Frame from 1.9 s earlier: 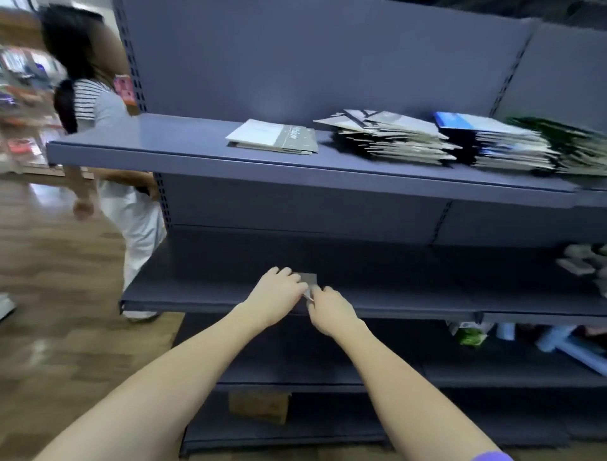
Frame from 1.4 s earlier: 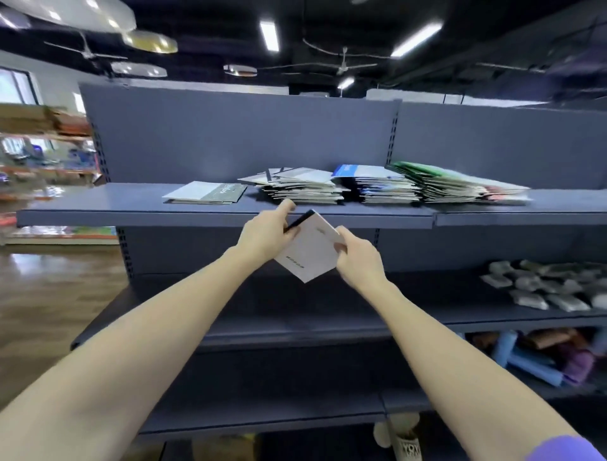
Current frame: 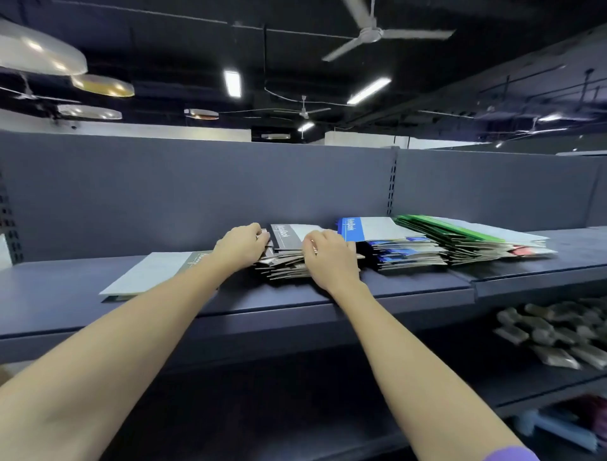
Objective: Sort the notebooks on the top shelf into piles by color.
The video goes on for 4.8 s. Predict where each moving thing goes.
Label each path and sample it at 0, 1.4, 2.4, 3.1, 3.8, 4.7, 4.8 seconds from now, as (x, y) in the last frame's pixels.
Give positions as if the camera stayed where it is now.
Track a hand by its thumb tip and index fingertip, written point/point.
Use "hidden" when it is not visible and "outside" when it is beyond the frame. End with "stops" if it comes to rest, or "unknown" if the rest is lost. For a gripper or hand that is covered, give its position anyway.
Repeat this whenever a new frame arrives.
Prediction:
gray and white notebook: (298, 236) (250, 239) stops
thin stack of gray-green notebooks: (156, 274) (169, 272) (163, 268) (169, 268) stops
left hand: (263, 230)/(256, 241) (158, 271)/(164, 268) (173, 285)/(171, 274) (155, 268)/(145, 278) (151, 269)/(138, 273) (175, 242)/(175, 239) (204, 244)/(205, 235)
right hand: (312, 242)/(309, 246) (194, 269)/(196, 271) (188, 278)/(185, 275) (188, 260)/(201, 276) (193, 263)/(202, 264) (231, 244)/(227, 249) (262, 242)/(261, 245)

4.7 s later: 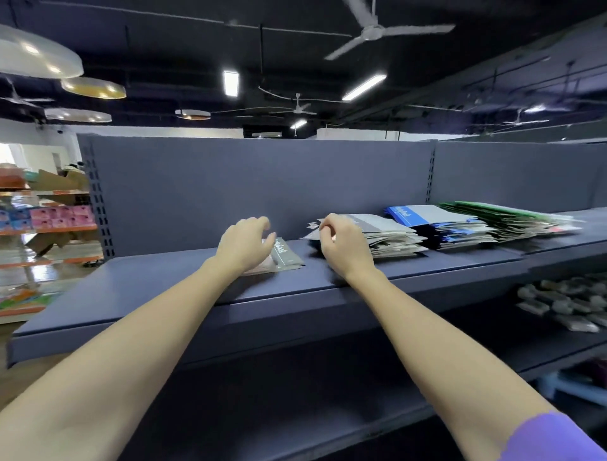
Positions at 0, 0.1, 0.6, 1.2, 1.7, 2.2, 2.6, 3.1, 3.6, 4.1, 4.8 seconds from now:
gray and white notebook: (376, 223) (376, 223) (387, 221) (426, 221) (412, 217) (403, 217) (390, 221) (376, 219) (373, 221) (359, 221) (357, 222)
thick stack of gray notebooks: (381, 240) (381, 240) (392, 238) (437, 238) (418, 234) (405, 236) (397, 239) (383, 238) (383, 238) (367, 240) (365, 241)
left hand: (271, 231)/(266, 228) (298, 231)/(292, 224) (358, 241)/(329, 229) (381, 223)/(352, 242) (363, 222)/(338, 230) (363, 226)/(331, 228) (344, 228)/(332, 231) (344, 224)/(342, 232) (338, 220)/(341, 223) (345, 213)/(327, 221) (338, 217)/(340, 223)
right hand: (328, 229)/(323, 234) (352, 226)/(350, 229) (398, 222)/(407, 222) (424, 216)/(423, 216) (409, 217)/(409, 219) (396, 221)/(403, 232) (390, 219)/(399, 228) (380, 227)/(376, 229) (378, 211)/(376, 219) (363, 216)/(356, 223) (365, 210)/(358, 221)

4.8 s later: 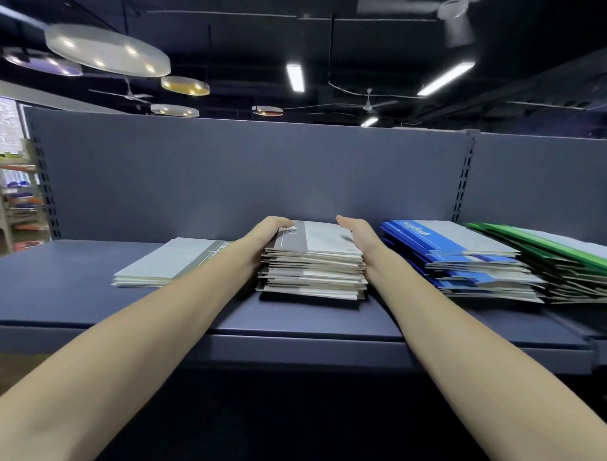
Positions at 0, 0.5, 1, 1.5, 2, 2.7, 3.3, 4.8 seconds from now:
left hand: (292, 226)/(295, 234) (288, 225)/(291, 231) (270, 222)/(282, 220) (309, 293)/(308, 246) (319, 271)/(313, 237) (306, 263)/(278, 225) (292, 246)/(275, 231) (299, 287)/(272, 280)
right hand: (334, 221)/(331, 234) (332, 224)/(327, 237) (346, 221)/(346, 225) (330, 302)/(326, 241) (330, 283)/(331, 238) (331, 261)/(349, 241) (339, 253)/(348, 254) (341, 289)/(356, 255)

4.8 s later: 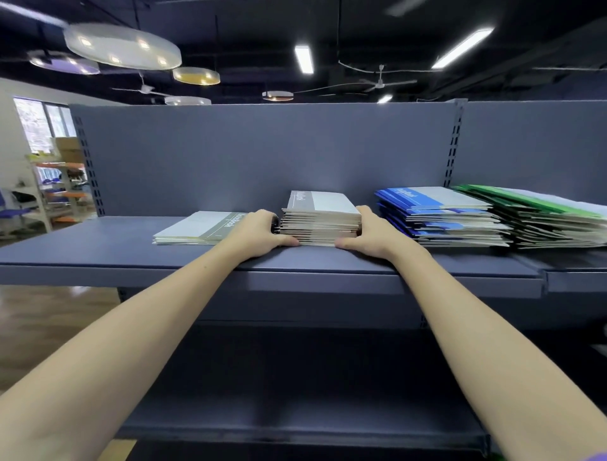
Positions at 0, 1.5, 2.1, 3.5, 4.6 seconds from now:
left hand: (301, 242)/(279, 238) (292, 208)/(273, 226) (302, 234)/(287, 225) (305, 233)/(293, 220) (304, 224)/(296, 207)
right hand: (336, 243)/(350, 216) (342, 213)/(346, 222) (334, 239)/(344, 222) (334, 242)/(342, 238) (360, 238)/(365, 223)

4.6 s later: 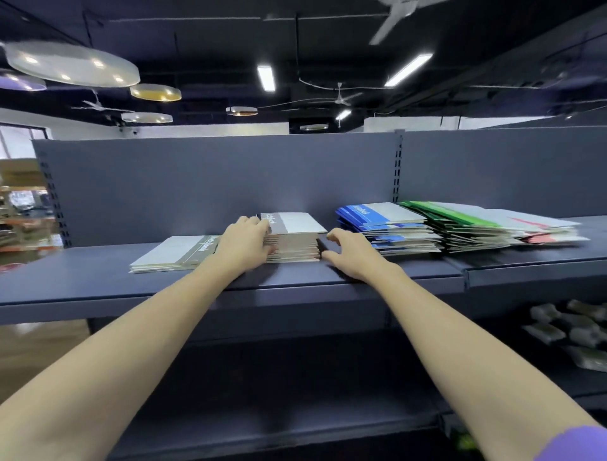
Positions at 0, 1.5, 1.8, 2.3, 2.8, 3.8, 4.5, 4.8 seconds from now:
stack of blue notebooks: (388, 228) (384, 228) (383, 228) (380, 227) (388, 228) (385, 229) (376, 227) (376, 231)
left hand: (274, 244)/(266, 229) (378, 232)/(365, 222) (393, 242)/(363, 215) (379, 243)/(365, 215) (379, 247)/(358, 220) (374, 217)/(352, 217) (356, 211)/(351, 212) (355, 218)/(352, 222)
right hand: (324, 254)/(327, 240) (402, 229)/(396, 219) (397, 227)/(391, 217) (385, 240)/(390, 216) (414, 218)/(414, 220) (411, 253)/(412, 229) (393, 251)/(404, 220) (390, 254)/(394, 219)

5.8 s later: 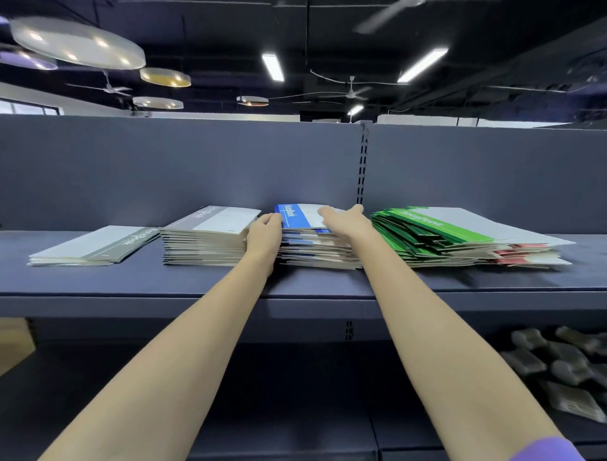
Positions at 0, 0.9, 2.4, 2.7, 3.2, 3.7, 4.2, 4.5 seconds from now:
left hand: (280, 220)/(286, 226) (287, 224)/(291, 224) (292, 205)/(298, 214) (286, 214)/(295, 217) (285, 209)/(283, 213) (286, 199)/(292, 213) (290, 200)/(301, 214) (295, 218)/(297, 223)
right hand: (328, 210)/(352, 215) (355, 224)/(355, 234) (333, 213)/(322, 224) (338, 215)/(326, 224) (334, 208)/(322, 223) (339, 193)/(320, 221) (334, 200)/(318, 222) (325, 214)/(318, 223)

